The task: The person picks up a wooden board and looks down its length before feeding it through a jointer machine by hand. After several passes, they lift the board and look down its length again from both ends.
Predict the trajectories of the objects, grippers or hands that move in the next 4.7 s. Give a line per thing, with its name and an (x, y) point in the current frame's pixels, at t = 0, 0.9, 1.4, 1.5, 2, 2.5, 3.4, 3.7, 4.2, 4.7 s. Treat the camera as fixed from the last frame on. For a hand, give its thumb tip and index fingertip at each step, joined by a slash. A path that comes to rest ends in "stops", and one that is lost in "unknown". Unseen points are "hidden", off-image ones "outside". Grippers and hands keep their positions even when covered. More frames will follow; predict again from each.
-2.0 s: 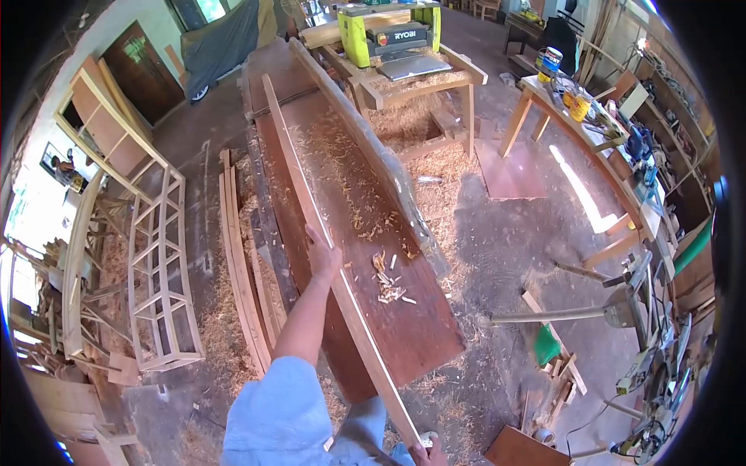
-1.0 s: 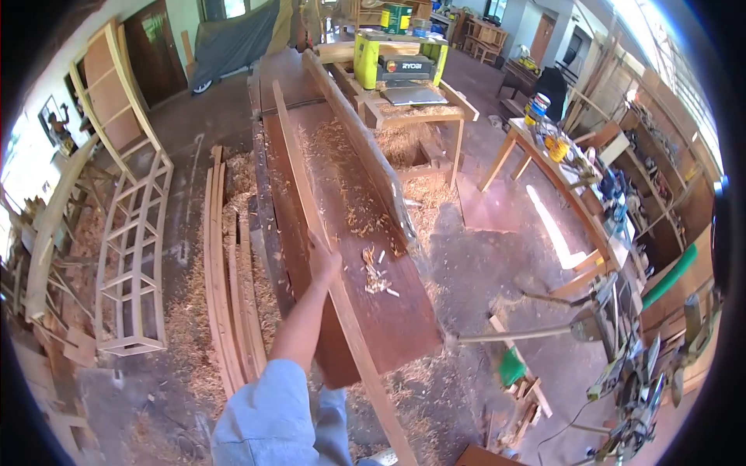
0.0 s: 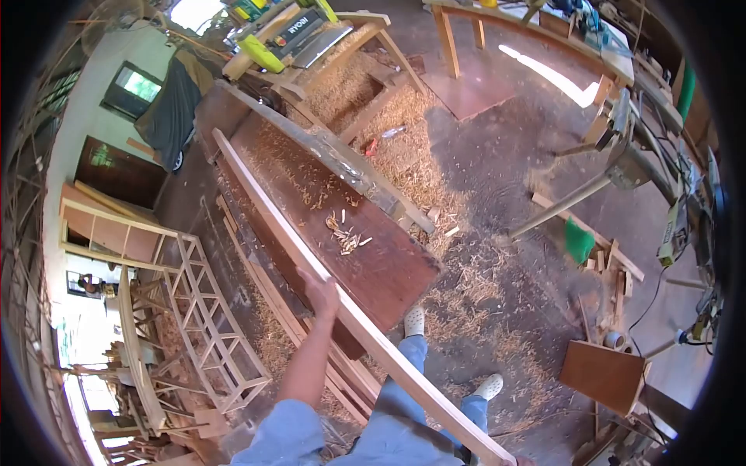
long narrow wooden board: (326, 287) (288, 237) (303, 260) (307, 265) (325, 290) (281, 232) (251, 217) (226, 190) (204, 156) (191, 137)
left hand: (329, 279)/(297, 270) (271, 208)/(249, 203) unknown
right hand: (501, 464)/(513, 459) (443, 419)/(459, 396) unknown

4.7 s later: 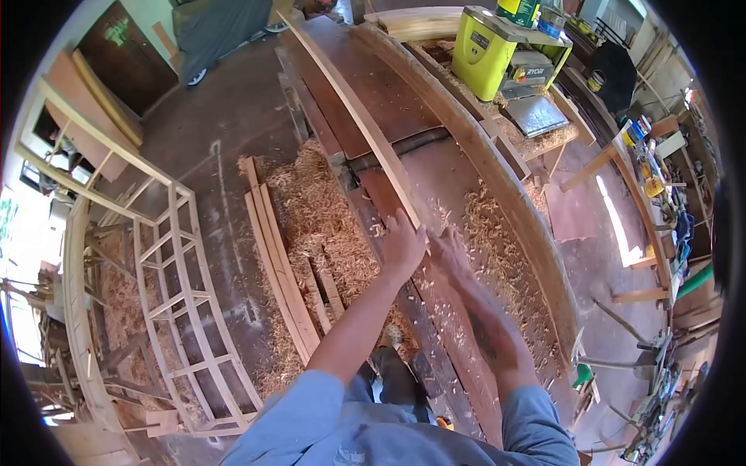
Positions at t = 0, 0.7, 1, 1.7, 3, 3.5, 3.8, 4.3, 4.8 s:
long narrow wooden board: (359, 114) (342, 85) (333, 72) (354, 106) (368, 127) (360, 110) (351, 96) (339, 82) (370, 125)
left hand: (424, 226)/(399, 210) (383, 122)/(360, 114) (369, 110)/(348, 103) (408, 169)/(391, 157) (441, 248)/(415, 221) (417, 184)/(404, 160) (388, 126)/(378, 109) (371, 99)/(357, 86) (431, 206)/(415, 183)
right hand: (429, 252)/(431, 230) (386, 147)/(382, 135) (370, 129)/(368, 121) (414, 197)/(404, 173) (443, 277)/(438, 258) (424, 231)/(426, 220) (394, 159)/(396, 154) (374, 129)/(376, 123) (433, 254)/(437, 232)

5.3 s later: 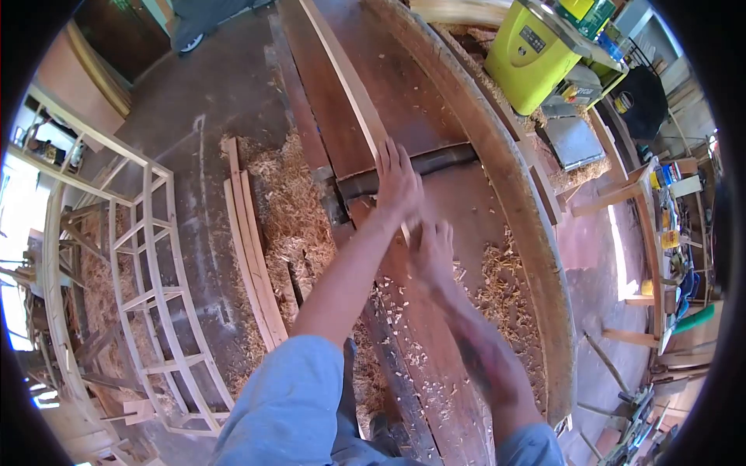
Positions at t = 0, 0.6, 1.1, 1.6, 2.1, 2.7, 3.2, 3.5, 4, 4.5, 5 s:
long narrow wooden board: (359, 100) (336, 55) (387, 163) (364, 108) (341, 68) (364, 121) (378, 147) (353, 97) (329, 57) (376, 163) (396, 198)
left hand: (414, 173)/(398, 145) (385, 103)/(370, 80) (457, 306)/(447, 275) (428, 199)/(412, 167) (389, 105)/(374, 83) (440, 243)/(424, 209) (447, 258)/(432, 226) (405, 152)/(391, 125) (379, 92)/(363, 71) (439, 230)/(421, 200) (468, 327)/(455, 299)
right hand: (414, 240)/(421, 230) (384, 157)/(390, 143) (451, 367)/(460, 351) (426, 263)/(430, 252) (382, 156)/(393, 145) (429, 307)/(439, 295) (441, 320)/(449, 306) (407, 211)/(411, 199) (373, 139)/(379, 131) (435, 297)/(437, 292) (459, 382)/(460, 374)

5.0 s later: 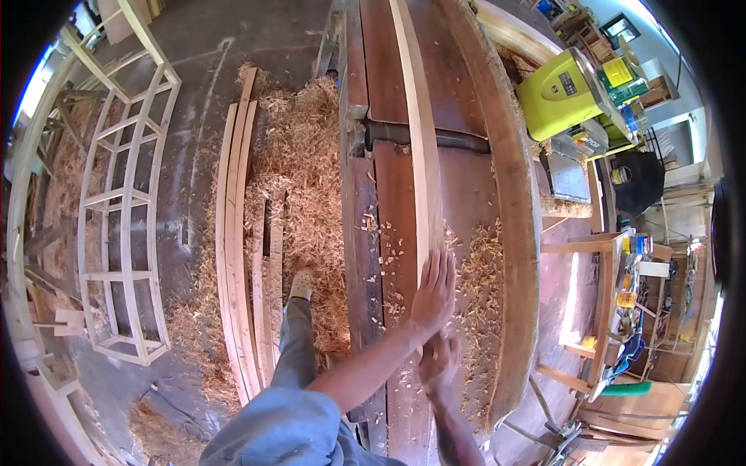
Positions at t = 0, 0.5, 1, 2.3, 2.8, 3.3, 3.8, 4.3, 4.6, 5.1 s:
long narrow wooden board: (423, 151) (415, 74) (403, 40) (423, 135) (417, 69) (409, 37) (411, 66) (428, 223) (429, 216) (421, 115)
left hand: (452, 287)/(449, 257) (442, 125)/(436, 100) (430, 74)/(424, 53) (449, 243)/(445, 210) (440, 111)/(434, 88) (430, 75)/(427, 55) (425, 144)/(424, 116) (426, 420)/(429, 396) (439, 383)/(440, 354) (451, 192)/(444, 158)
right hand: (431, 341)/(435, 332) (431, 172)/(434, 166) (420, 104)/(423, 104) (429, 301)/(432, 296) (430, 155)/(430, 154) (422, 109)/(422, 109) (408, 198)/(416, 184) (406, 444)/(413, 438) (414, 428)/(419, 420) (435, 257)/(436, 255)

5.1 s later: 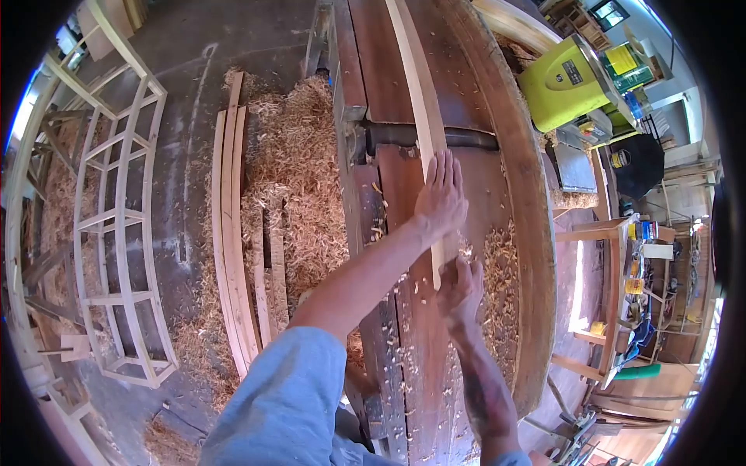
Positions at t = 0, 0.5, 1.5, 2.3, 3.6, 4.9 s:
long narrow wooden board: (427, 114) (412, 58) (425, 125) (444, 257) (407, 58) (389, 18)
left hand: (463, 197)/(454, 160) (441, 95)/(432, 70) (453, 251)/(446, 215) (458, 406)/(453, 385) (437, 104)/(426, 82) (414, 95)/(404, 75)
right hand: (450, 269)/(452, 267) (438, 150)/(440, 150) (429, 326)/(441, 308) (434, 443)/(439, 440) (435, 160)/(435, 161) (398, 149)/(408, 146)

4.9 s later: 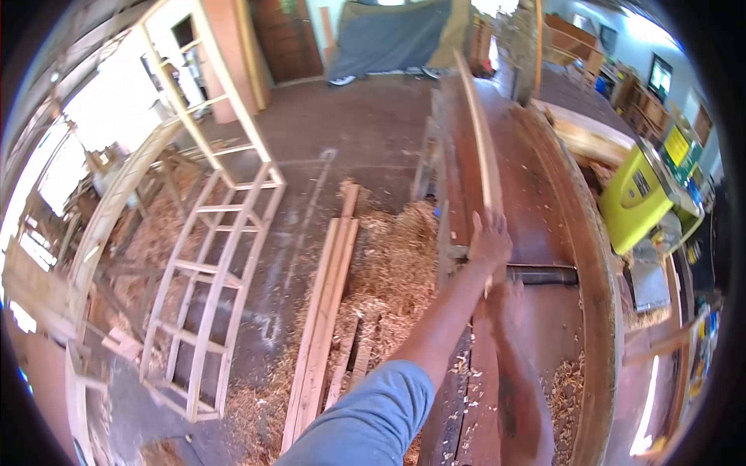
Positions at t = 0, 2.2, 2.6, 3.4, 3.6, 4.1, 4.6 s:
long narrow wooden board: (487, 163) hidden outside (522, 389) (513, 409) hidden hidden

